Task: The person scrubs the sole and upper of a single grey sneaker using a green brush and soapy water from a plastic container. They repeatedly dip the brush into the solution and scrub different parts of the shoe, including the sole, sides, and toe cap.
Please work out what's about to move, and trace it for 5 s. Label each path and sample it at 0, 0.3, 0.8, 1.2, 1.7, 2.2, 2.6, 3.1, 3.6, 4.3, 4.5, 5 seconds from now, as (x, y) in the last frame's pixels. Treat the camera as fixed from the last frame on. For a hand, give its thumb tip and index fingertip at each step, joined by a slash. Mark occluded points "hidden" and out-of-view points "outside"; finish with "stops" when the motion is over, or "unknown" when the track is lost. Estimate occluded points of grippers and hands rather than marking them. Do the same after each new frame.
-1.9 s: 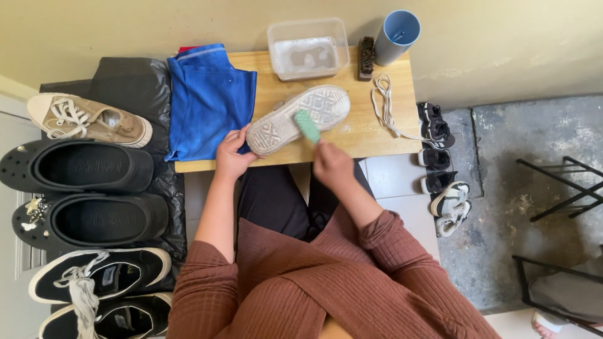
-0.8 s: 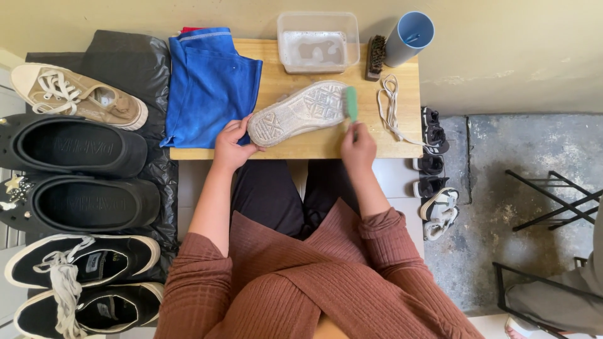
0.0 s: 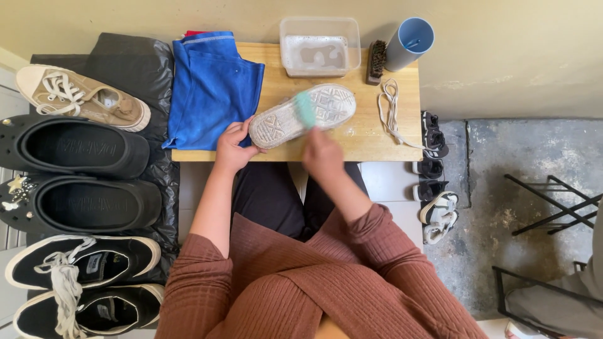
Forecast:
green scrub brush: (307, 115) (311, 118) (318, 111) (327, 102) (294, 114) (352, 102) (359, 105) (320, 118) (355, 100) (338, 111) (352, 103) (325, 115)
right hand: (311, 141)/(311, 141) (314, 142)/(315, 143) (322, 133)/(323, 135) (324, 128)/(327, 125) (304, 138)/(305, 137) (350, 120)/(351, 121) (357, 121)/(357, 124) (330, 143)/(328, 134) (354, 121)/(355, 122) (338, 132)/(338, 136) (353, 120)/(354, 124) (332, 142)/(332, 137)

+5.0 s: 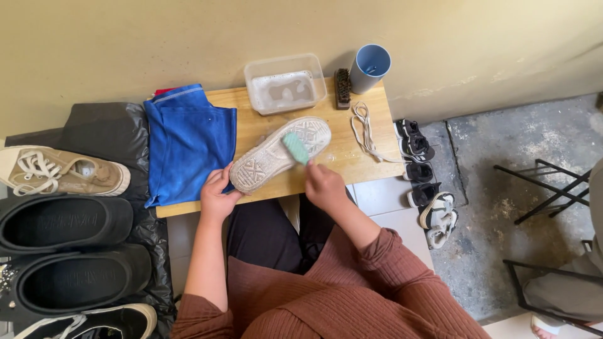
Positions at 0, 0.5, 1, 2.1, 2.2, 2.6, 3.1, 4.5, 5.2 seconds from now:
green scrub brush: (299, 151) (322, 142) (384, 156) (348, 145) (348, 145) (345, 153) (334, 153) (338, 161) (300, 85)
left hand: (249, 187)/(233, 163) (247, 187)/(232, 163) (248, 191)/(229, 161) (233, 151)/(249, 149) (233, 149)/(249, 147) (226, 167)/(245, 153) (228, 180)/(229, 158) (259, 180)/(256, 172) (271, 164)/(267, 166)
right hand: (310, 175)/(309, 171) (327, 161)/(328, 165) (387, 171)/(386, 173) (352, 162)/(353, 163) (352, 164)/(352, 166) (346, 172)/(346, 179) (336, 173)/(337, 180) (341, 178)/(343, 180) (305, 98)/(310, 98)

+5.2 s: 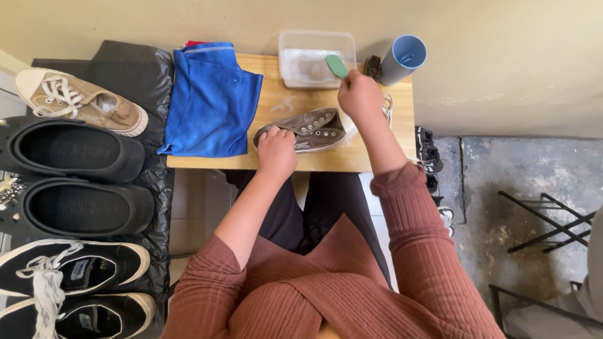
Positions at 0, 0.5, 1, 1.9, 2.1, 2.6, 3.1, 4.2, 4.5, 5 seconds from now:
green scrub brush: (339, 70) (349, 68) (357, 79) (315, 154) (316, 151) (331, 137) (324, 137) (361, 122) (343, 148) (323, 158)
left hand: (294, 144)/(289, 144) (303, 137)/(300, 143) (301, 139)/(299, 137) (297, 134)/(298, 130) (295, 134)/(295, 130) (294, 132)/(295, 129) (296, 134)/(298, 130) (299, 131)/(300, 127) stops
right hand: (342, 83)/(346, 85) (358, 82)/(362, 87) (360, 100)/(360, 99) (323, 171)/(323, 178) (318, 171)/(317, 174) (329, 157)/(329, 159) (326, 158)/(325, 162) (363, 141)/(363, 146) (343, 168)/(342, 170) (331, 171)/(329, 187)

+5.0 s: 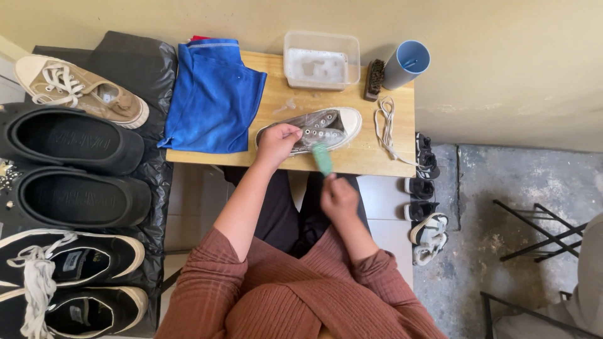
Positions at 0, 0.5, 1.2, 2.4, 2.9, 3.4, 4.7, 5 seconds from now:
green scrub brush: (324, 163) (374, 143) (314, 124) (374, 129) (342, 131) (351, 123) (354, 113) (351, 115)
left hand: (300, 134)/(301, 129) (305, 161)/(307, 151) (288, 149)/(282, 139) (287, 148)/(283, 145) stops
right hand: (331, 177)/(329, 192) (375, 161)/(375, 165) (311, 144)/(316, 147) (376, 145)/(374, 150) (346, 156)/(349, 145) (352, 144)/(354, 147) (353, 135)/(358, 137) (351, 139)/(355, 139)

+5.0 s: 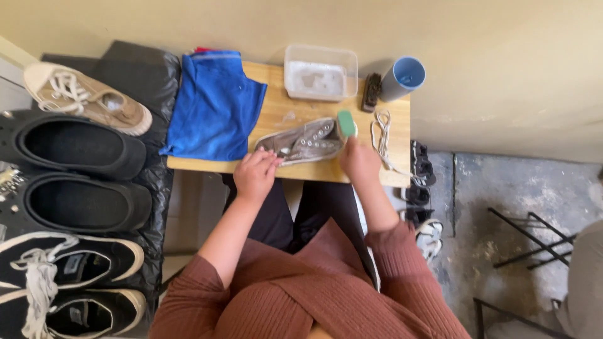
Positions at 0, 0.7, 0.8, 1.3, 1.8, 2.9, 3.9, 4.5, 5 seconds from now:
green scrub brush: (348, 127) (349, 150) (360, 138) (356, 159) (284, 168) (347, 80) (309, 149) (303, 164) (280, 172)
left hand: (280, 162)/(277, 158) (282, 161)/(278, 157) (282, 161)/(278, 157) (271, 163)/(271, 147) (263, 140)/(262, 141) (274, 153)/(278, 146) (276, 146)/(274, 136) stops
right hand: (347, 151)/(351, 151) (346, 172)/(348, 175) (357, 157)/(359, 161) (356, 178)/(359, 178) (293, 185)/(296, 187) (350, 88)/(355, 91) (314, 169)/(315, 161) (307, 183)/(307, 183) (289, 187)/(289, 191)

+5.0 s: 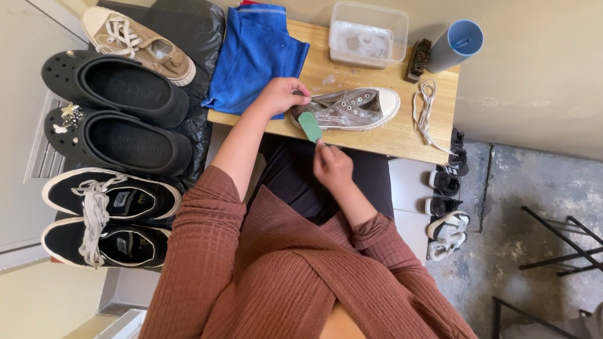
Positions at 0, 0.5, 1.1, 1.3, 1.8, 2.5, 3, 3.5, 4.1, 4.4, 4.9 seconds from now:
grey canvas sneaker: (345, 109) (345, 110) (347, 108) (345, 105) (346, 102) (348, 102) (344, 95) (347, 96) stops
green scrub brush: (312, 130) (312, 130) (326, 129) (368, 124) (381, 120) (381, 127) (355, 107) (368, 110) (406, 120) (401, 122) (396, 120)
left hand: (308, 101)/(310, 93) (309, 101)/(309, 94) (308, 98)/(309, 91) (308, 96)/(309, 90) (311, 93)/(309, 86) (312, 96)/(302, 93) (302, 89)/(300, 87) (303, 90)/(302, 88) (302, 91)/(302, 88) (301, 89)/(300, 88) (301, 95)/(301, 93)
right hand: (319, 147)/(319, 150) (320, 145)/(321, 152) (328, 149)/(330, 150) (369, 142)/(370, 142) (381, 140)/(382, 138) (379, 146)/(381, 142) (360, 134)/(358, 129) (366, 133)/(364, 134) (401, 139)/(403, 136) (398, 142)/(399, 138) (393, 140)/(395, 136)

